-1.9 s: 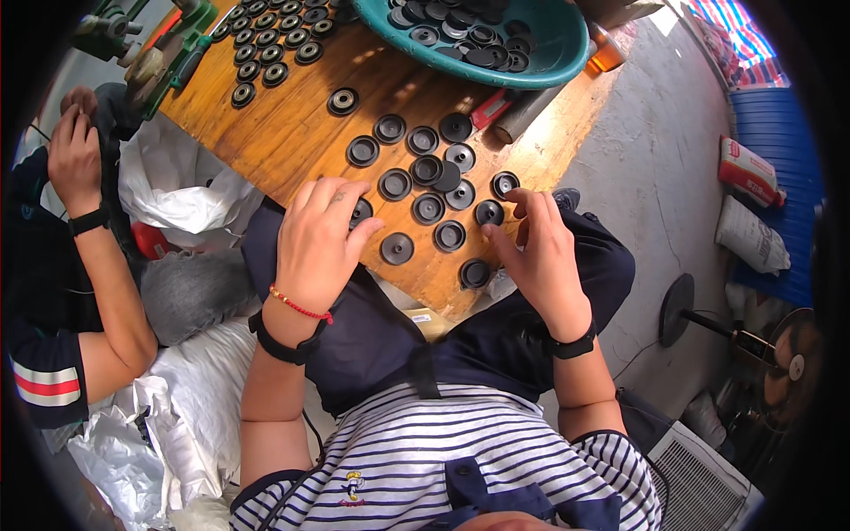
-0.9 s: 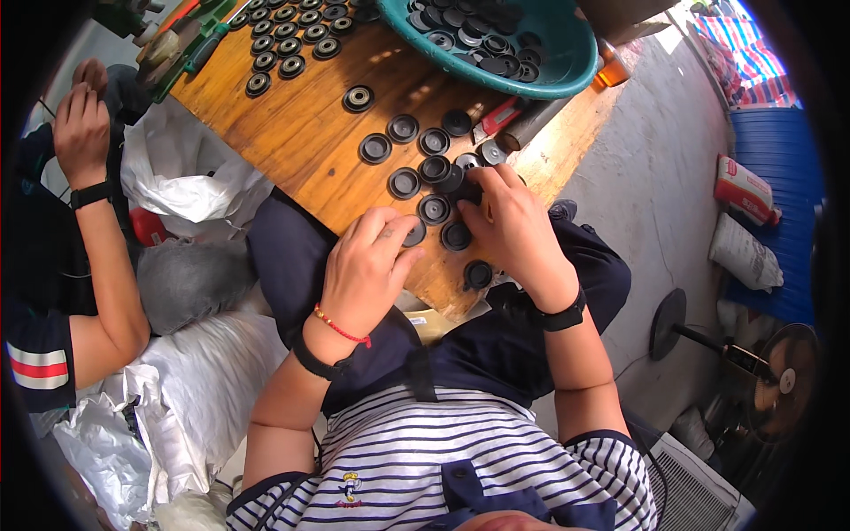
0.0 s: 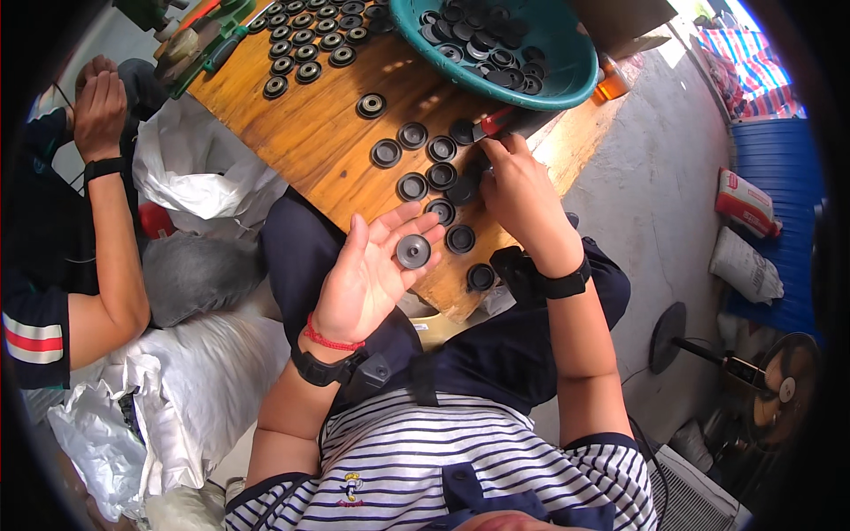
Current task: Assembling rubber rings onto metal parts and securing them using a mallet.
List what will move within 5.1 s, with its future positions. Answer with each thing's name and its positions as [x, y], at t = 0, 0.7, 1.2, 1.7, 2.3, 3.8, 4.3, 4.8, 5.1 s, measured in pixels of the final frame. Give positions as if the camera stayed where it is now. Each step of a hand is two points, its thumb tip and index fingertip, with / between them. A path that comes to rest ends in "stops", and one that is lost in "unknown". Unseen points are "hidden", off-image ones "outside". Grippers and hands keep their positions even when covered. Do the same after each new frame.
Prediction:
black round cap: [413, 251] [426, 259] [348, 185] [340, 78] stops
black round cap: [464, 200] [441, 251] [355, 146] [310, 64] stops
black round cap: hidden [419, 241] [331, 161] hidden hidden hidden hidden hidden hidden
black round cap: [461, 190] [461, 190] [461, 190] [441, 157] [476, 184] hidden hidden hidden hidden
black round cap: [385, 153] [385, 153] [385, 153] [385, 153] [384, 178] [403, 176] [403, 176] [403, 177] [426, 219]
left hand: [348, 211]/[418, 205] [396, 212]/[446, 211] [312, 137]/[339, 132] [359, 76]/[355, 64] [389, 192]/[385, 153] [388, 142]/[409, 114] [399, 127]/[425, 109] [387, 219]/[404, 189] [407, 245]/[424, 206]
right hand: [494, 178]/[486, 146] [485, 190]/[490, 160] [475, 150]/[466, 122] [431, 166]/[425, 134] [480, 199]/[472, 165] [510, 239]/[526, 200] [517, 245]/[519, 209] [515, 244]/[520, 209] [467, 296]/[486, 246]

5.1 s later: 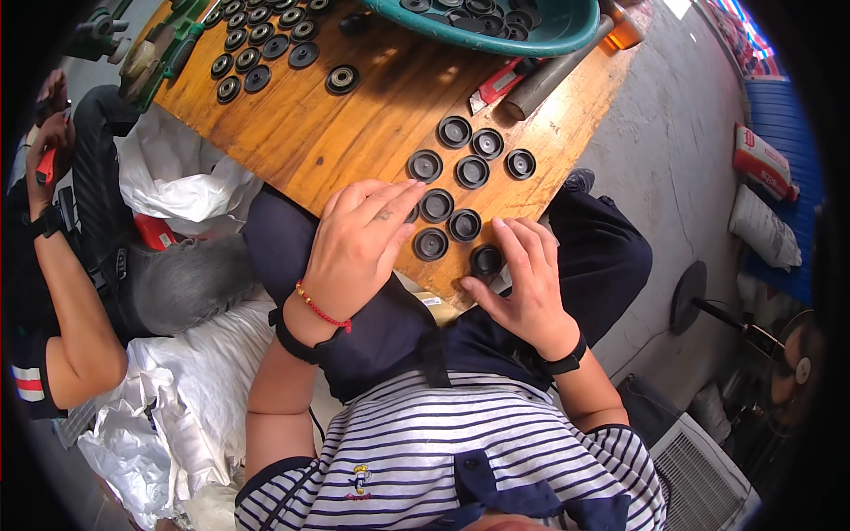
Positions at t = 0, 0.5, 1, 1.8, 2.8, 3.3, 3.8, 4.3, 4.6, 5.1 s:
red utility knife: [501, 82] [501, 82] [502, 69] [496, 348] [516, 341] [506, 350] [519, 365] [531, 340] [514, 368] [522, 337]
black round cap: [464, 224] [462, 222] [461, 220] [463, 319] [477, 329] [478, 340] [484, 363] [490, 376] [483, 373] [489, 384]
left hand: [402, 228]/[415, 184] [454, 236]/[475, 212] [445, 228]/[461, 211] [465, 310]/[460, 335] [482, 324]/[473, 349] [484, 333]/[470, 357] [496, 361]/[470, 377] [497, 379]/[465, 386] [493, 372]/[479, 382] [496, 388]/[470, 396]
right hand: [475, 276]/[491, 223] [521, 115]/[528, 110] [502, 87]/[491, 72] [475, 361]/[489, 316] [500, 352]/[504, 306] [489, 358]/[490, 314] [513, 366]/[502, 329] [523, 347]/[512, 307] [513, 374]/[494, 337] [515, 343]/[506, 301]

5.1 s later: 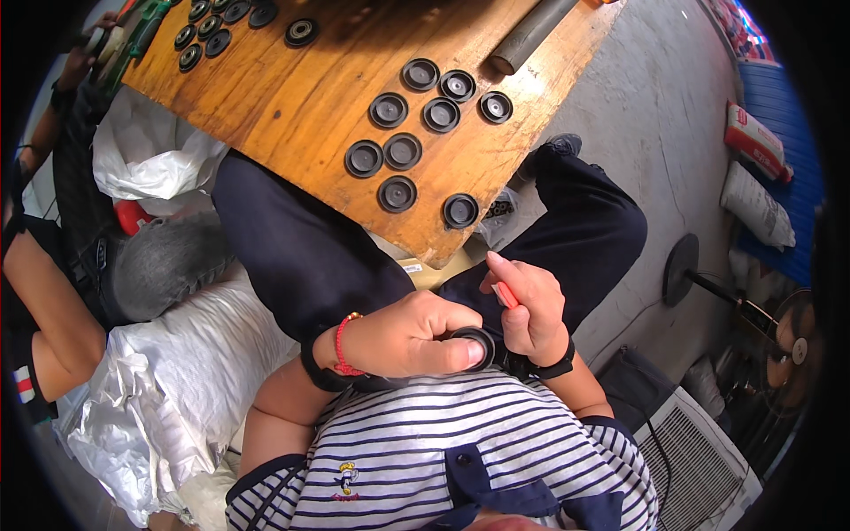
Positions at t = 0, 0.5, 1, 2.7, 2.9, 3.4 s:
red utility knife: [506, 295] [495, 331] [497, 297] [503, 212] [520, 147] [472, 40]
black round cap: [470, 349] [462, 339] [470, 365] [457, 220] [469, 145] [469, 145]
left hand: [479, 354]/[450, 364] [478, 342]/[458, 357] [480, 372]/[439, 375] [434, 268]/[421, 225] [392, 215]/[381, 185] [420, 211]/[415, 186]
right hand: [499, 303]/[487, 255] [495, 337]/[471, 293] [495, 304]/[480, 257] [466, 213]/[489, 226] [486, 142]/[505, 139] [463, 77]/outside

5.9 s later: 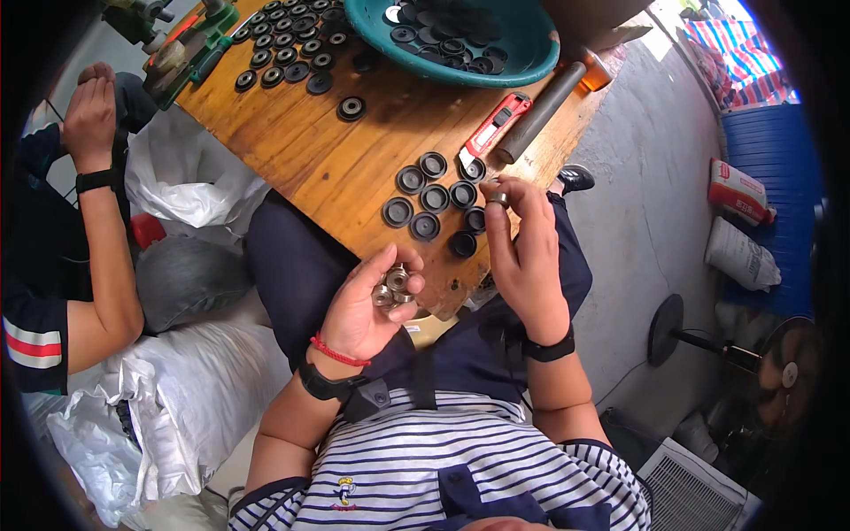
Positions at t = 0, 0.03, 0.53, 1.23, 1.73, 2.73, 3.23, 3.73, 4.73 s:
handful of metal bearings: [393, 287] [383, 276] [362, 197] [390, 275] [401, 264] [398, 284] [414, 306] [427, 314] [422, 319]
metal bearing: [498, 198] [497, 185] [533, 176] [483, 220] stops
metal bearing: hidden hidden hidden hidden hidden [468, 281] [464, 298] [459, 305] [452, 311]
left hand: [378, 244]/[409, 249] [367, 236]/[398, 240] [392, 180]/[395, 178] [383, 234]/[414, 256] [386, 220]/[417, 234] [365, 239]/[404, 251] [443, 283]/[464, 293] [459, 308]/[459, 309] [451, 316]/[456, 312]
right hand: [474, 224]/[483, 208] [490, 194]/[499, 181] [531, 185]/[535, 171] [484, 236]/[489, 211] [481, 238]/[485, 214] [462, 293]/[473, 261] [454, 311]/[468, 283] [466, 328]/[470, 292] [480, 332]/[481, 303]

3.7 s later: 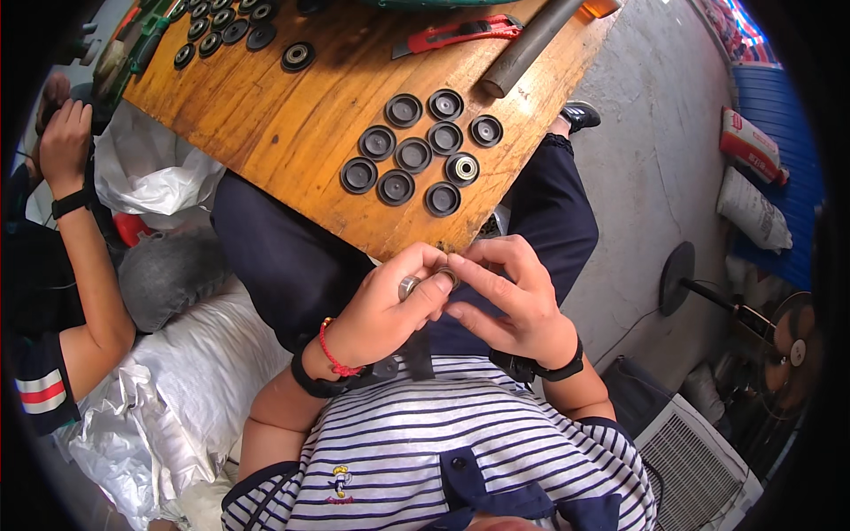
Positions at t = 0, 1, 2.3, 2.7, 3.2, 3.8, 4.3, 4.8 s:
handful of metal bearings: [409, 288] [403, 295] [395, 277] [404, 271] [416, 274] [421, 273] [392, 261] [373, 261]
metal bearing: [446, 277] [438, 285] [449, 201] [438, 214] stops
metal bearing: hidden hidden hidden hidden [504, 134] [495, 127] [486, 126] [486, 126]
left hand: [446, 281]/[448, 279] [437, 292]/[444, 284] [381, 217]/[426, 261] [363, 207]/[439, 267] [405, 218]/[444, 270] [412, 228]/[447, 269] [368, 204]/[412, 216] [343, 215]/[400, 194]
right hand: [456, 303]/[457, 264] [472, 311]/[471, 277] [449, 219]/[460, 193] [429, 271]/[440, 225] [502, 151]/[512, 127] [496, 141]/[507, 129] [500, 150]/[513, 119] [413, 288]/[403, 268]

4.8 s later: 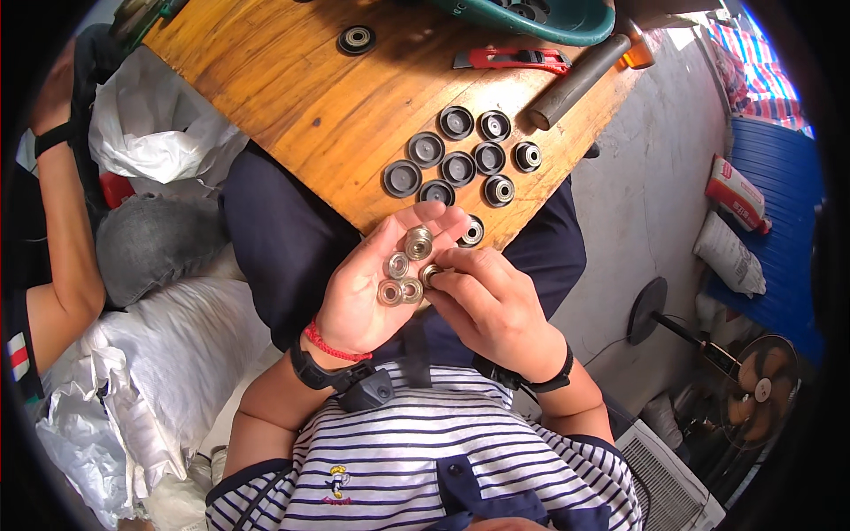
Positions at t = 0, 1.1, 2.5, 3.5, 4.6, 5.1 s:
handful of metal bearings: [405, 269] [383, 258] hidden [395, 252] [368, 256] [373, 251]
metal bearing: [433, 276] [439, 198] [465, 171] stops
metal bearing: [418, 244] [427, 232] [439, 198] stops
left hand: [381, 217]/[441, 206] [426, 238]/[421, 257] [416, 214]/[464, 228] [385, 191]/[447, 206] [324, 186]/[403, 183] [328, 173]/[410, 182]
right hand: [434, 299]/[434, 280] [448, 253]/[443, 203] [442, 269]/[437, 233] [500, 171]/[501, 145] [504, 136]/[513, 118] [499, 136]/[512, 122]

